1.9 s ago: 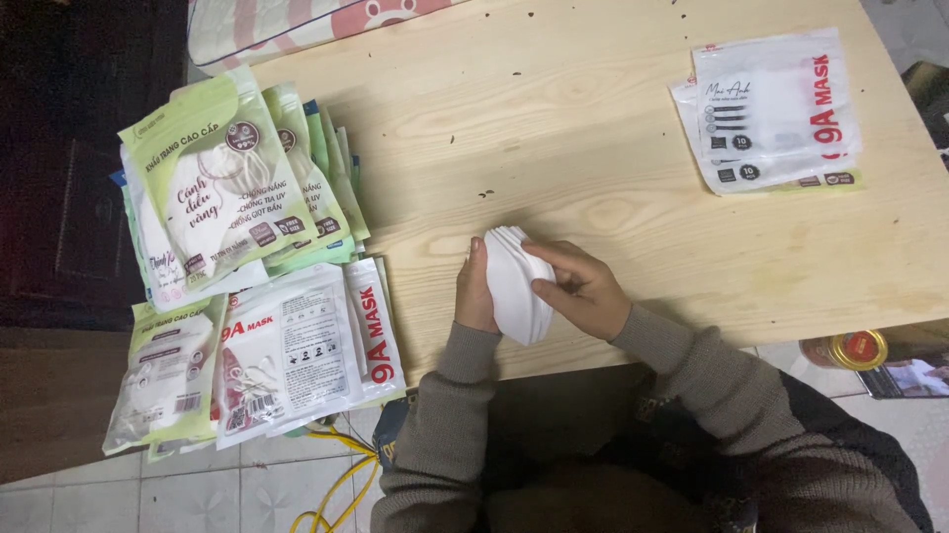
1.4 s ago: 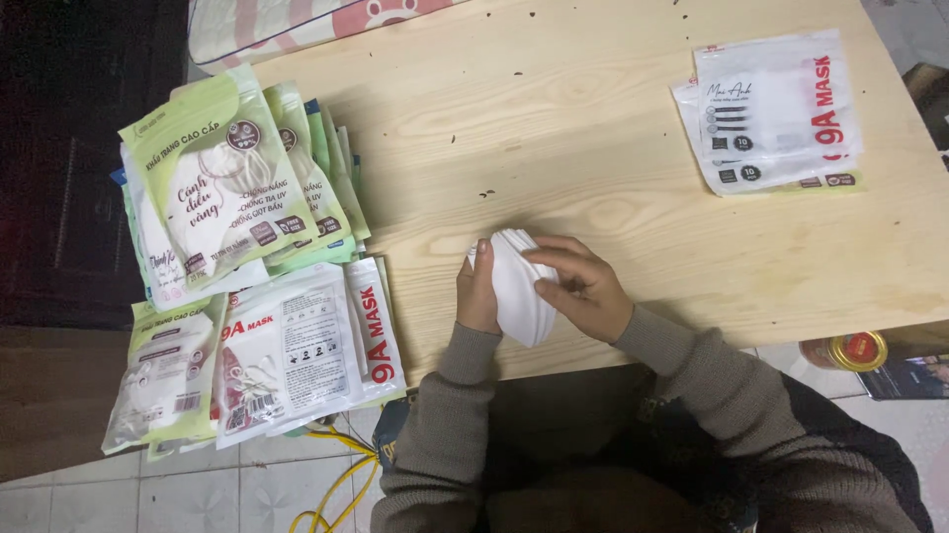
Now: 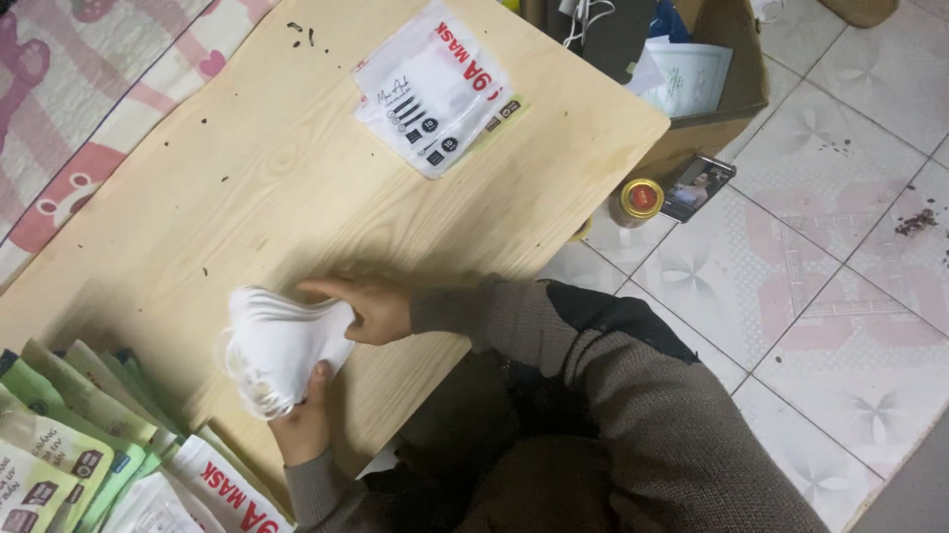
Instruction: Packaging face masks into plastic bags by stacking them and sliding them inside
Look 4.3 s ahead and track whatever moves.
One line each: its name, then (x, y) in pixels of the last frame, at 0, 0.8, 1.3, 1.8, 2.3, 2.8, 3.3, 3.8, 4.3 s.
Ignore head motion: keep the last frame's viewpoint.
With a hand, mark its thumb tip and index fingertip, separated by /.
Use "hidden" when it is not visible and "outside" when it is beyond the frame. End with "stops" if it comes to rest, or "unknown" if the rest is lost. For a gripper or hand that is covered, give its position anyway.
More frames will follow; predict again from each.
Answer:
stack of white face masks: (289, 343) (235, 368) (244, 370) (241, 375) (191, 419) (360, 303) (496, 222) (667, 121) (794, 41)
white 9A MASK plastic bag: (434, 86) (434, 86) (427, 85) (422, 72) (373, 277) (371, 245) (348, 301) (330, 313) (336, 317)
left hand: (322, 366)/(283, 355) (292, 367)/(293, 361) (298, 372)/(282, 360) (296, 380)/(281, 368) (264, 408)/(251, 396) (407, 349)/(398, 351) (392, 352)/(368, 327) (360, 374)/(343, 349) (410, 273)/(357, 258)
right hand: (349, 333)/(298, 283) (392, 184)/(374, 166) (456, 136)/(434, 115) (427, 112)/(433, 111) (294, 338)/(288, 318) (375, 327)/(392, 312) (507, 224)/(514, 210) (698, 126)/(704, 109) (719, 120)/(703, 127)

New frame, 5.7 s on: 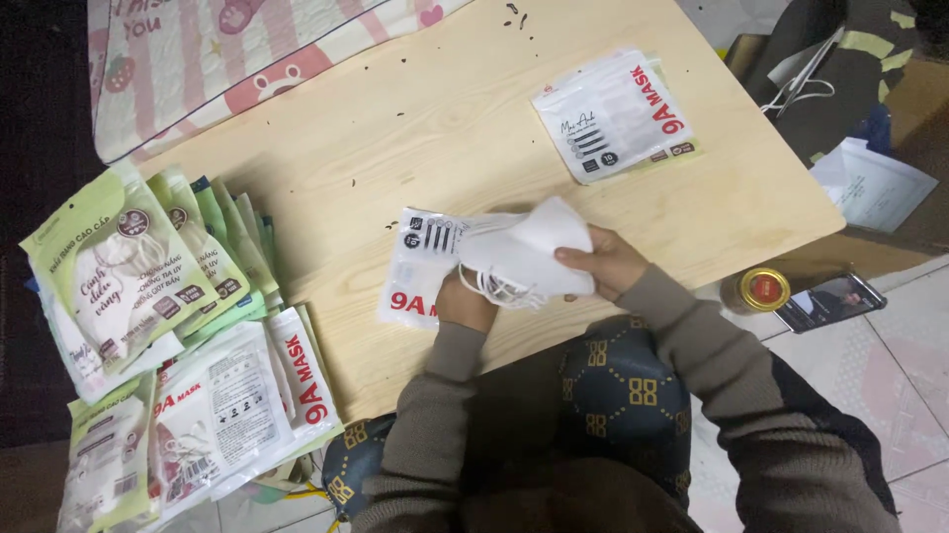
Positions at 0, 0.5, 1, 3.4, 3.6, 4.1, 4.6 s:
stack of white face masks: (529, 252) (531, 271) (515, 258) hidden hidden hidden hidden
white 9A MASK plastic bag: (437, 266) (437, 271) (453, 270) (456, 277) (460, 268) (471, 305) (472, 289)
left hand: (491, 278)/(483, 269) (476, 267)/(474, 259) (483, 266)/(480, 256) (483, 333)/(488, 283) (426, 310)/(431, 295) (408, 306)/(419, 305) (446, 326)/(441, 309)
right hand: (552, 252)/(549, 237) (553, 265)/(543, 244) (519, 257)/(518, 239) (501, 262)/(487, 236) (526, 230)/(525, 188) (501, 282)/(495, 259) (492, 254)/(491, 248)

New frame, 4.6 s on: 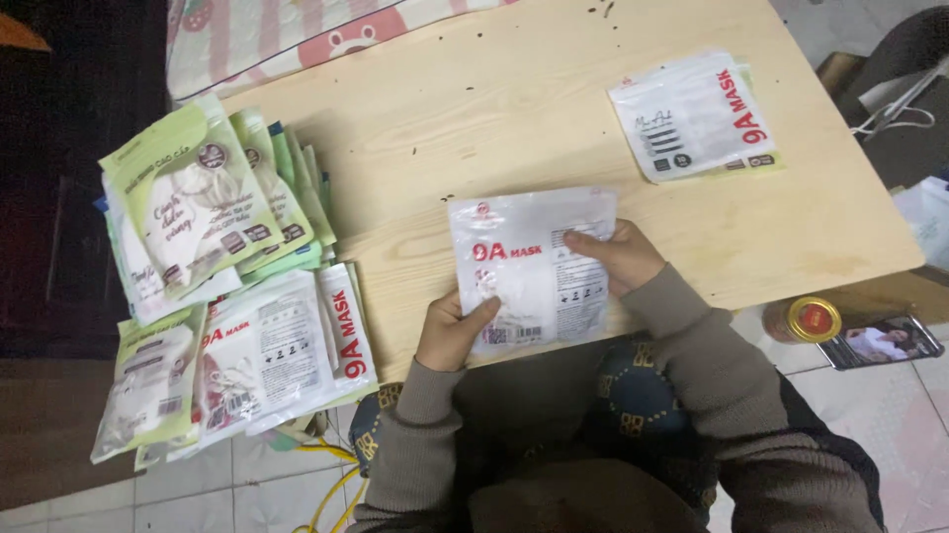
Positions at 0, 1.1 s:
white 9A MASK plastic bag: (534, 268) (266, 372)
left hand: (500, 301)/(495, 285) (358, 469)/(353, 436)
right hand: (559, 236)/(558, 230) (271, 330)/(282, 329)

